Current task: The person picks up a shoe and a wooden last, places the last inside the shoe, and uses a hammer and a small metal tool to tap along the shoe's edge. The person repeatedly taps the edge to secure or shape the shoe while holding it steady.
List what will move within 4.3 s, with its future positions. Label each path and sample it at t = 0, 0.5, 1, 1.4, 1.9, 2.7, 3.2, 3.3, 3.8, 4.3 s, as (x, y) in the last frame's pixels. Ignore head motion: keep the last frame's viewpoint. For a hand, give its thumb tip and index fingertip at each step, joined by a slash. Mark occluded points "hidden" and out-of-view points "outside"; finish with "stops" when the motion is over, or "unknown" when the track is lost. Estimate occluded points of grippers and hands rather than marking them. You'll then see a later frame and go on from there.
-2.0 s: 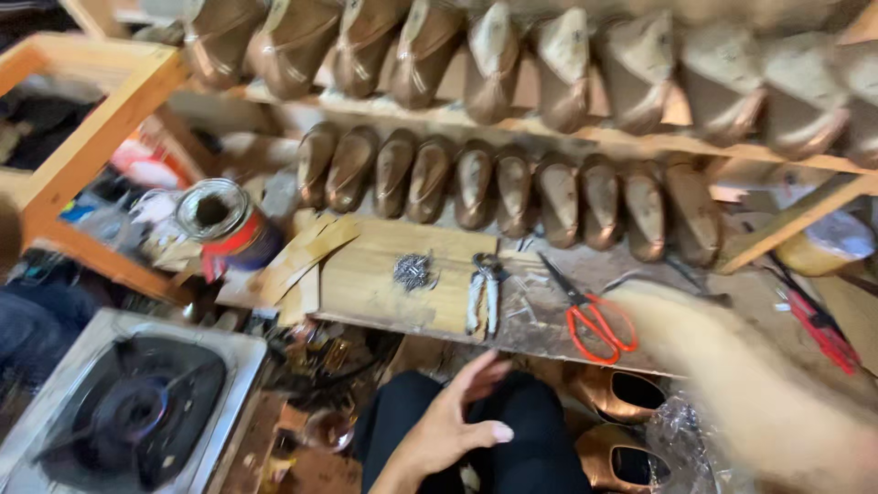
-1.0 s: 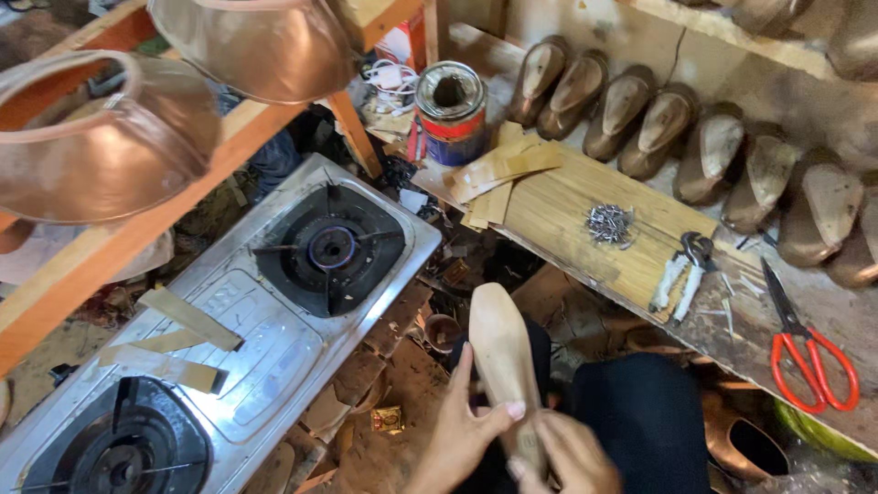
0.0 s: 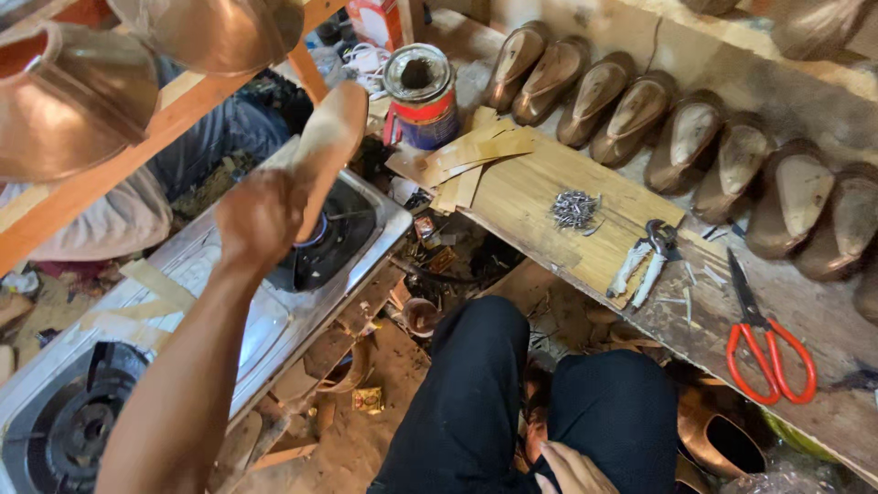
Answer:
wooden shoe last: (318, 158) (221, 274) (314, 159) (249, 247) (489, 347) (563, 419) (573, 420) stops
bronze leather shoe upper: (66, 103) (66, 103) (66, 103) (66, 103) (66, 103) (66, 103) (91, 110) (127, 115) (190, 175) (77, 106)
left hand: (307, 192)/(291, 190) (196, 288)/(176, 289) (298, 176)/(282, 180) (238, 252)/(211, 268) (463, 399)/(432, 399) (341, 247)/(320, 204) (116, 215)/(91, 194) (159, 277)/(110, 273) (213, 341)/(160, 361) (41, 147)/(54, 136)
right hand: (537, 471)/(539, 437) (532, 460)/(537, 438) (539, 471)/(537, 442) (539, 471)/(536, 442) (511, 430)/(552, 372) (603, 437)/(610, 390) (646, 471)/(656, 439) (644, 470)/(654, 438) (640, 486)/(652, 451) (635, 482)/(651, 450)

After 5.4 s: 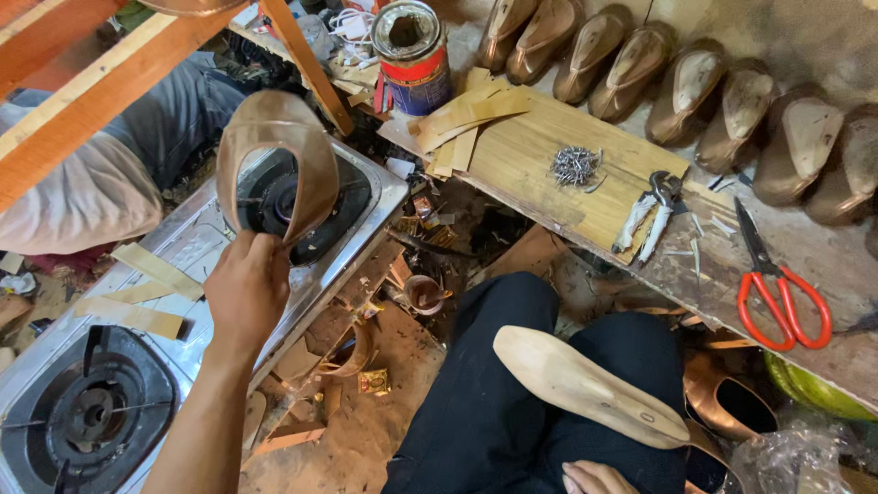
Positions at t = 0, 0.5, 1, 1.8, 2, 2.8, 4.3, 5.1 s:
wooden shoe last: (590, 387) (590, 387) (590, 387) (590, 387) (590, 387) (590, 387) (567, 405) (570, 413)
bronze leather shoe upper: (277, 167) (266, 196) (296, 196) (249, 212) (231, 220) (530, 381) (559, 394) (562, 400)
left hand: (286, 252)/(278, 249) (275, 292)/(269, 289) (295, 297)/(293, 287) (175, 281)/(197, 272) (206, 267)/(205, 263) (543, 455)/(546, 417) (487, 349)/(483, 349) (471, 352)/(470, 354)
right hand: (553, 465)/(554, 456) (546, 457)/(550, 447) (551, 466)/(551, 451) (557, 466)/(559, 454) (561, 472)/(561, 459) (583, 465)/(608, 427) (654, 470)/(671, 435) (663, 488)/(680, 452)

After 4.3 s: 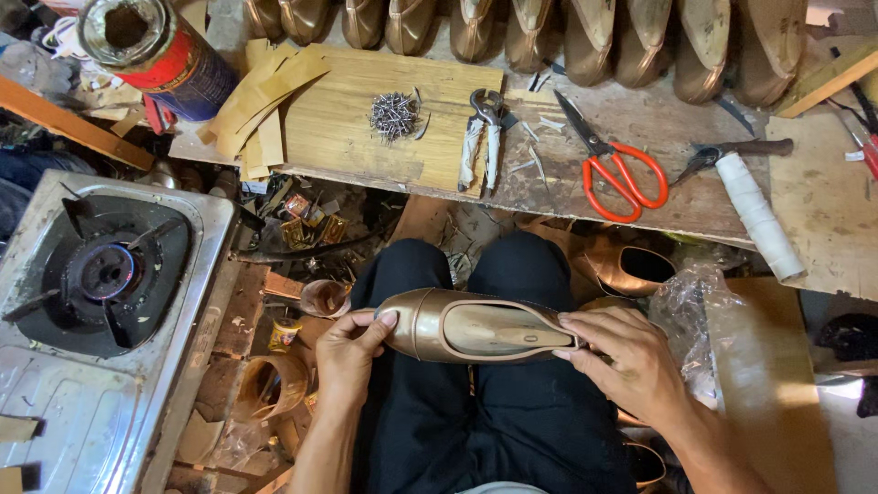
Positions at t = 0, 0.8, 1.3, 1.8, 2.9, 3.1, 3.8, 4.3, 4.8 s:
wooden shoe last: (487, 329) (491, 335) (479, 359) (504, 366) (510, 338) (522, 334) (478, 392) (470, 388) (472, 366)
bronze leather shoe upper: (466, 327) (469, 332) (459, 356) (483, 362) (489, 345) (502, 346) (467, 397) (456, 392) (450, 370)
metal lasting pincers with white-wrapped handles: (481, 139) (481, 139) (481, 139) (481, 139) (481, 139) (481, 139) (481, 139) (481, 139) (513, 103)
left hand: (388, 316)/(387, 317) (373, 326)/(373, 328) (344, 352)/(342, 352) (379, 354)/(378, 355) (395, 344)/(394, 350) (408, 355)/(406, 366) (463, 385)/(467, 345) (448, 361)/(451, 335) (439, 338)/(433, 315)
right hand: (562, 356)/(565, 319) (574, 368)/(576, 331) (574, 395)/(558, 354) (600, 390)/(586, 360) (540, 364)/(547, 344) (439, 407)/(440, 378) (480, 382)/(475, 353) (491, 302)/(481, 296) (513, 135)/(521, 104)

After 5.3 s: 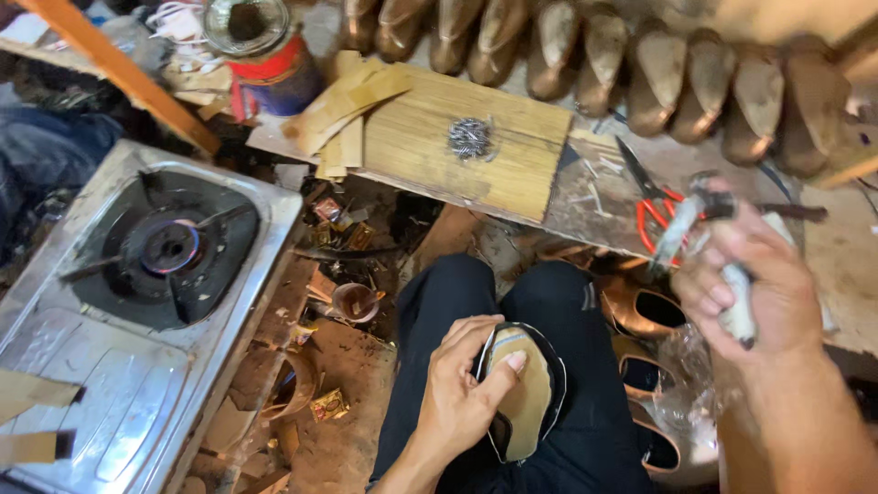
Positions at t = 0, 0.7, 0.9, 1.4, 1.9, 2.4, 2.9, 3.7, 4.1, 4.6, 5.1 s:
wooden shoe last: (521, 394) (552, 413) (566, 412) (599, 453) (603, 465) (602, 475) (574, 425) (559, 419) (571, 431) (579, 429) (576, 424)
bronze leather shoe upper: (521, 394) (553, 410) (563, 409) (604, 452) (618, 471) (625, 485) (573, 414) (561, 409) (571, 419) (577, 420) (578, 416)
metal lasting pincers with white-wrapped handles: (709, 247) (667, 428) (668, 435) (709, 484) outside outside (641, 422) (633, 440) (629, 417) (637, 429) (648, 429)
left hand: (517, 362)/(510, 336) (558, 386)/(548, 353) (573, 408)/(565, 367) (625, 464)/(620, 417) outside/(637, 443) outside/(652, 469) (587, 415)/(589, 372) (562, 389)/(575, 354) (565, 408)/(589, 370) (571, 412)/(599, 372) (576, 413)/(597, 371)
right hand: (720, 238)/(715, 188) (669, 441)/(634, 385) (662, 480)/(661, 415) outside outside outside (617, 439)/(620, 427) (631, 455)/(619, 410) (621, 437)/(625, 440) (636, 444)/(625, 430) (631, 440)/(633, 443)

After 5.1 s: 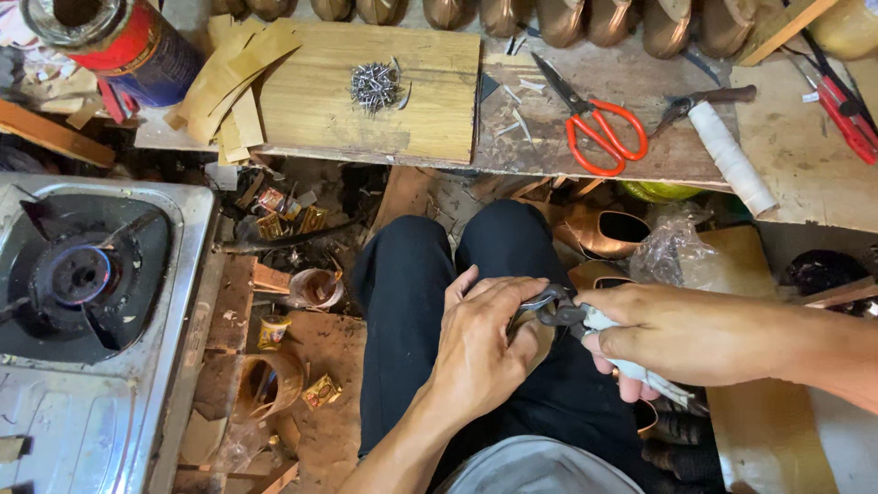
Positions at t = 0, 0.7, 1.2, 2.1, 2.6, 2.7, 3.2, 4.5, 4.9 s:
wooden shoe last: (528, 343) (511, 339) (525, 353) (484, 337) (472, 321) (473, 321) (473, 324) (457, 325) (492, 384)
bronze leather shoe upper: (528, 335) (511, 333) (525, 346) (484, 334) (473, 318) (475, 318) (474, 319) (446, 321) (488, 367)
metal lasting pincers with white-wrapped handles: (597, 331) (553, 307) (580, 321) (525, 321) (505, 282) (608, 345) (496, 302) (593, 409) (593, 409)
left hand: (527, 333)/(541, 287) (505, 301)/(523, 263) (519, 310)/(540, 277) (464, 294)/(472, 260) (442, 293)/(451, 247) (442, 293)/(450, 248) (441, 293)/(452, 247) (388, 314)/(394, 288) (454, 367)/(459, 319)
right hand: (584, 345)/(589, 348) (552, 330)/(554, 316) (570, 347)/(578, 338) (521, 331)/(525, 342) (520, 310)/(530, 312) (558, 328)/(544, 317) (494, 324)/(509, 323) (520, 373)/(534, 330) (546, 355)/(524, 336)

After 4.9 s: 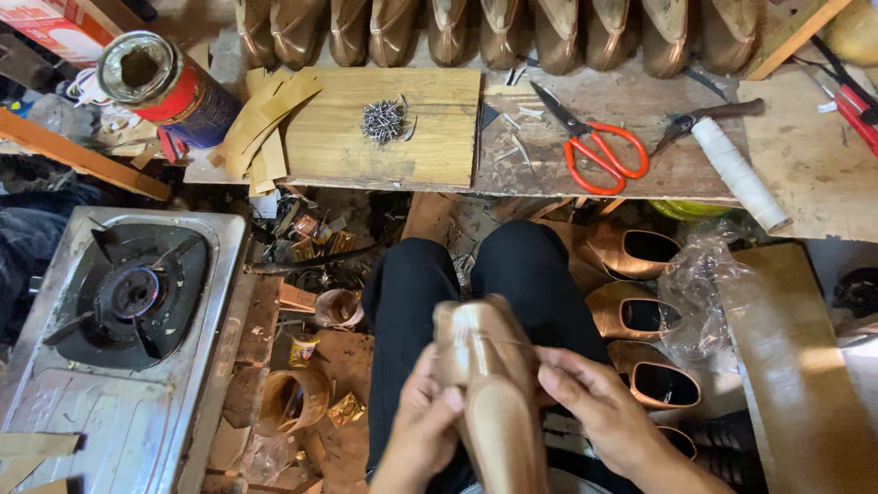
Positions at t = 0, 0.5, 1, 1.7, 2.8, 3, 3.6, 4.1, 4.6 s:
wooden shoe last: (494, 405) (511, 430) (514, 434) (476, 287) (461, 307) (464, 304) stops
bronze leather shoe upper: (490, 387) (506, 407) (510, 405) (476, 285) (468, 303) (470, 299) (476, 307) stops
metal lasting pincers with white-wrapped handles: (539, 420) (539, 420) (539, 420) (550, 437) (542, 278) (531, 281) (610, 265) (555, 300) (603, 299)
left hand: (452, 385)/(462, 339) (456, 401)/(454, 404) (448, 397)/(518, 371) (526, 326)/(502, 281) (523, 315)/(508, 299) (524, 314)/(510, 295) (528, 332)/(516, 305) (529, 334)/(515, 304) (527, 335)/(510, 311)
right hand: (549, 377)/(530, 357) (568, 391)/(568, 388) (562, 393)/(551, 380) (577, 465)/(560, 412) (562, 306)/(558, 298) (551, 307)/(555, 293) (607, 277)/(603, 283) (556, 313)/(567, 323) (580, 308)/(565, 321)

